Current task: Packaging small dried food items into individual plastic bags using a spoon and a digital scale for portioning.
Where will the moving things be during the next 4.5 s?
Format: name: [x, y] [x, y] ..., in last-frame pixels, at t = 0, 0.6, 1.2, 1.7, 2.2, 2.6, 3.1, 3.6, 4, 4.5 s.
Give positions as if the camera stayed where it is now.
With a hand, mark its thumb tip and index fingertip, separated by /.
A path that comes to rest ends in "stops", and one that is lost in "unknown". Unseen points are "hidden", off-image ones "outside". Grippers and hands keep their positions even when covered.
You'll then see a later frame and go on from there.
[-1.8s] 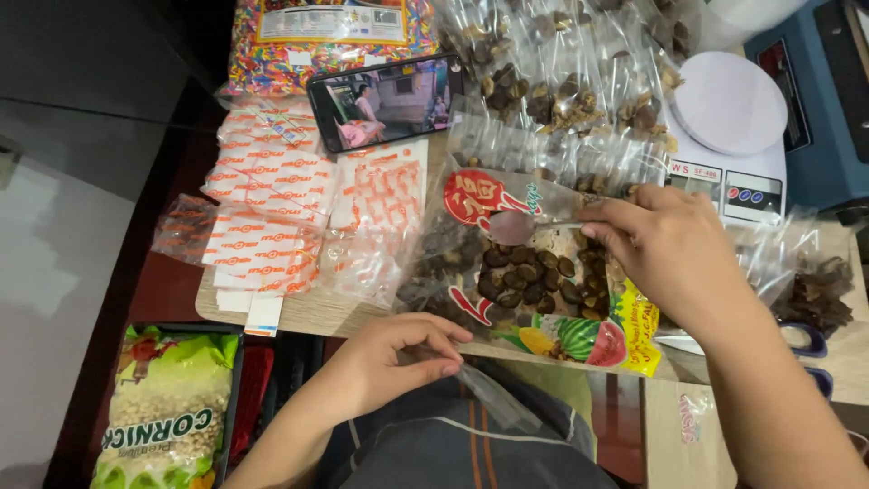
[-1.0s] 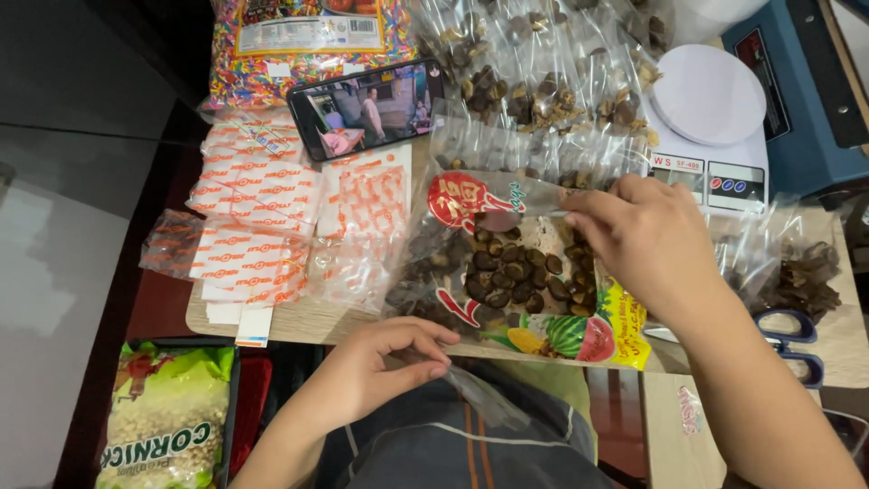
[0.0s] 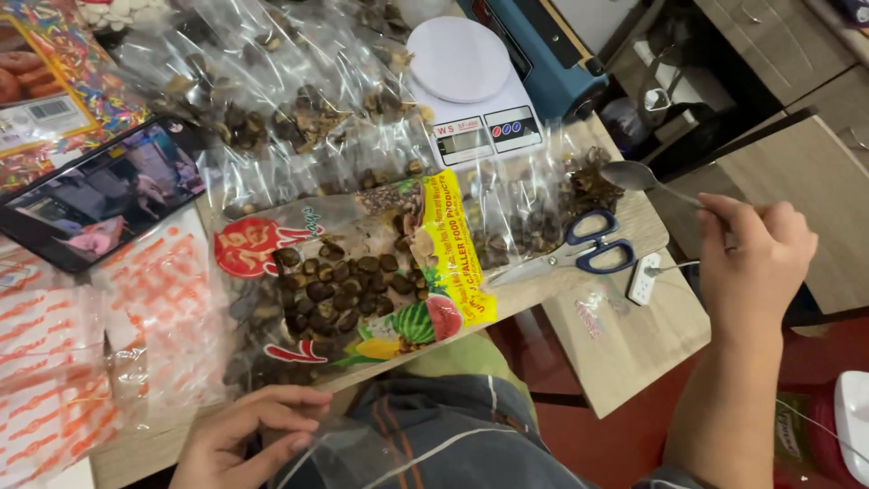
metal spoon: [675, 194] [367, 261] [346, 251] [407, 246] [339, 238] [349, 253] [376, 245] [355, 232] [335, 283] [404, 247]
small clear plastic bag: [353, 451] [320, 461] [314, 468] [313, 473] [311, 477] [312, 474] [304, 480] [311, 474] [321, 470] [271, 310]
left hand: [307, 438]/[315, 431] [273, 441]/[282, 439] [272, 445]/[280, 439] [272, 449]/[280, 444] [271, 453]/[276, 449] [272, 452]/[277, 449] [265, 456]/[272, 451] [271, 449]/[277, 448] [278, 447]/[287, 436] [232, 324]/[237, 327]
right hand: [712, 212]/[708, 204] [396, 264]/[395, 248] [378, 241]/[367, 234] [447, 247]/[434, 231] [366, 240]/[359, 226] [368, 251]/[365, 243] [410, 240]/[400, 226] [395, 237]/[381, 230] [357, 277]/[340, 270] [447, 238]/[425, 234]

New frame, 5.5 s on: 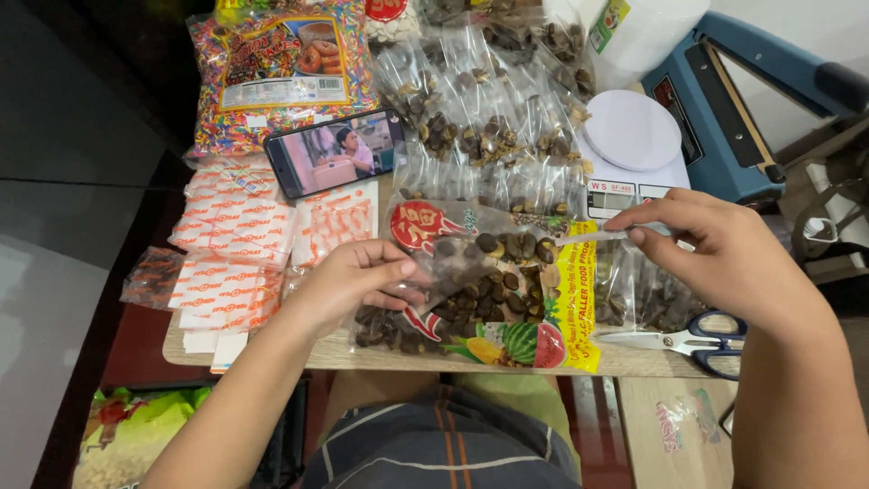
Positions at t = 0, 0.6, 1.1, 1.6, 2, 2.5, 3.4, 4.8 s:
metal spoon: [577, 239] [507, 233] [524, 201] [544, 247] [533, 253] [551, 263] [538, 227] [579, 259]
small clear plastic bag: [451, 268] [454, 268] [433, 270] [399, 270] [397, 269] [406, 280] [435, 289] [423, 262]
left hand: [411, 268]/[415, 272] [426, 275]/[436, 265] [430, 293]/[444, 255] [393, 282]/[400, 256] [395, 284]/[404, 244] [406, 287]/[418, 265] [431, 308]/[445, 282] [394, 248]/[431, 233]
right hand: [642, 236]/[610, 229] [550, 228]/[525, 211] [625, 205]/[575, 184] [594, 245]/[577, 238] [577, 245]/[553, 238] [593, 255]/[571, 253] [614, 225]/[587, 215] [638, 281]/[622, 263]

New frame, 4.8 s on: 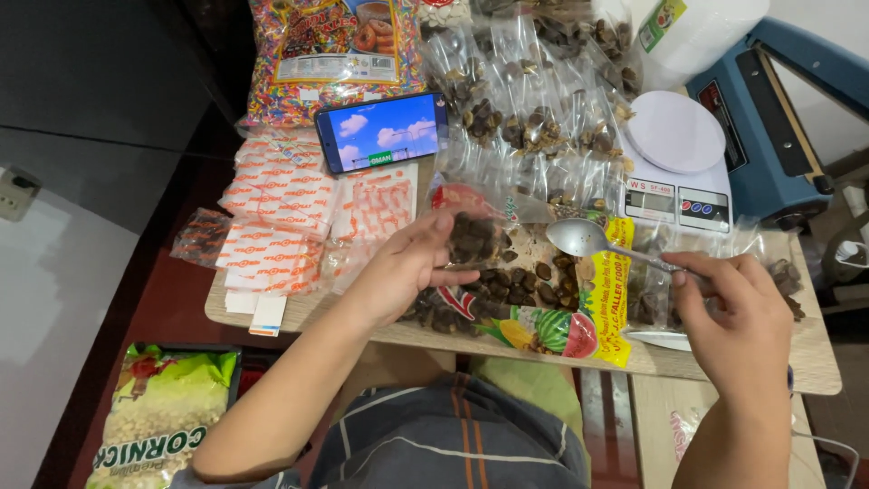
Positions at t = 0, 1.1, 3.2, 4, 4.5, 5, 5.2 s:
metal spoon: [625, 253] [594, 290] [604, 271] [609, 274] [603, 275] [594, 277] [586, 276]
small clear plastic bag: [474, 240] outside hidden hidden hidden hidden hidden
left hand: [450, 222]/[481, 214] outside unknown
right hand: [685, 277]/[670, 258] [641, 311]/[634, 294] [647, 296]/[643, 281] [648, 300]/[644, 286] [643, 304]/[640, 289] [634, 303]/[631, 288] [626, 303]/[623, 288]

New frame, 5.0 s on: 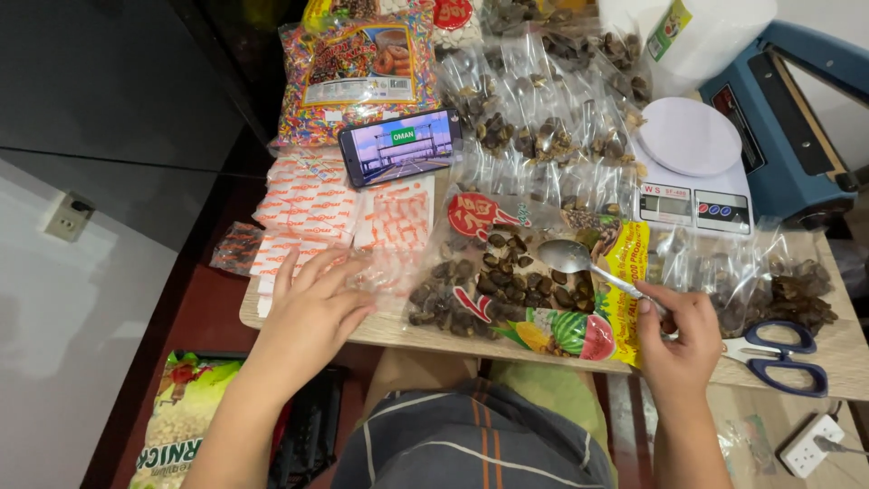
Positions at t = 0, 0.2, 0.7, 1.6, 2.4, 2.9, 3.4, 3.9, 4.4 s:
metal spoon: [607, 276] [598, 275] [571, 273] [571, 273] [571, 273] [571, 270] [601, 257] [554, 278] [540, 281]
small clear plastic bag: [377, 276] [385, 281] [536, 350] [533, 357] [532, 349] [490, 344] [481, 352] [484, 352] [465, 327]
left hand: [371, 313]/[368, 308] [364, 307]/[361, 304] [488, 360]/[480, 355] [501, 379]/[510, 348] [484, 344]/[498, 340] [441, 339]/[451, 331] [442, 340]/[451, 334] [443, 341]/[453, 336] [422, 322]/[432, 319]
right hand: [648, 300]/[644, 284] [639, 300]/[635, 285] [589, 370]/[567, 329] [569, 366]/[575, 360] [575, 349]/[587, 325] [609, 304]/[608, 282] [669, 288]/[640, 258] [592, 291]/[590, 273] [567, 286]/[554, 274]

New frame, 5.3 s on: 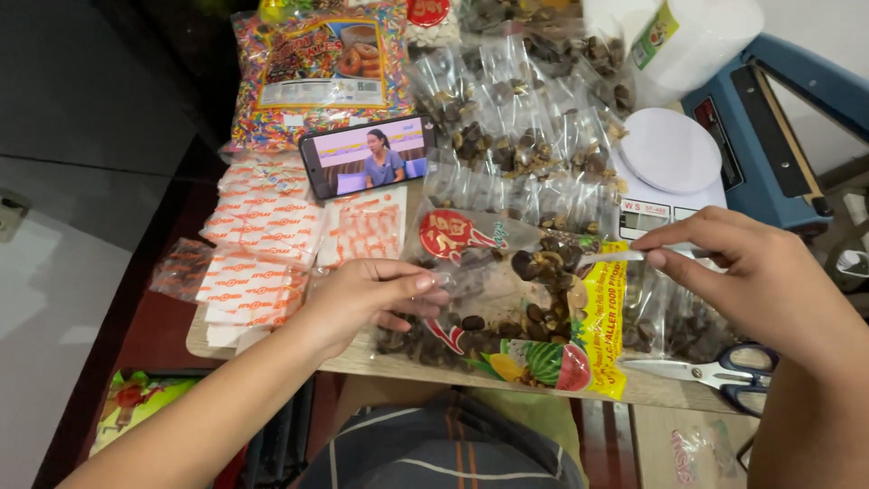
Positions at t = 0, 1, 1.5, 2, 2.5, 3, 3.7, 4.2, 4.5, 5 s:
metal spoon: [604, 257] [545, 257] [562, 247] [572, 250] [561, 266] [563, 271] [579, 261] [619, 228] [591, 262] [631, 278]
small clear plastic bag: [459, 284] [501, 287] [507, 302] [516, 304] [516, 311] [522, 310] [509, 309] [484, 307] [481, 290] [479, 292]
left hand: [430, 279]/[442, 280] [493, 323]/[505, 280] [504, 322]/[524, 297] [501, 318]/[519, 306] [500, 329]/[506, 282] [498, 333]/[507, 284] [492, 330]/[516, 310] [467, 303]/[500, 292] [446, 260]/[496, 257] [483, 303]/[498, 272]
right hand: [657, 264]/[639, 248] [598, 251]/[570, 237] [626, 240]/[602, 220] [632, 244]/[618, 224] [618, 263]/[600, 245] [619, 263]/[592, 245] [635, 251]/[611, 240] [673, 230]/[658, 217] [635, 276]/[629, 256] [689, 295]/[684, 279]

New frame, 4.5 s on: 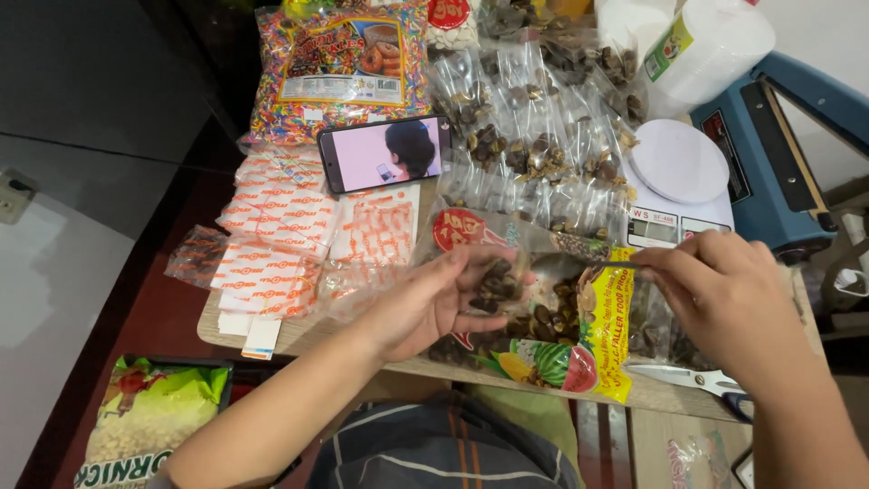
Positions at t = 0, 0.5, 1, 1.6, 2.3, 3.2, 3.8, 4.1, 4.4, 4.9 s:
metal spoon: [604, 264] [642, 279] [633, 310] [623, 311] [615, 318] [613, 323] [622, 316] [627, 314] stops
small clear plastic bag: [497, 285] [495, 288] [484, 282] [514, 255] outside [537, 23] hidden hidden hidden hidden
left hand: [465, 254]/[513, 254] [499, 298]/[513, 269] [474, 256]/[505, 254] [501, 251]/[518, 235] outside [546, 2]/[540, 8] outside [398, 235]/[403, 212] [387, 334]/[389, 310] [375, 342]/[379, 333]
right hand: [647, 278]/[641, 259] [699, 299]/[695, 283] [673, 335]/[675, 320] [654, 339]/[661, 327] [652, 341]/[659, 328] [646, 343]/[648, 330] [657, 339]/[665, 327] [661, 336]/[668, 326] stops

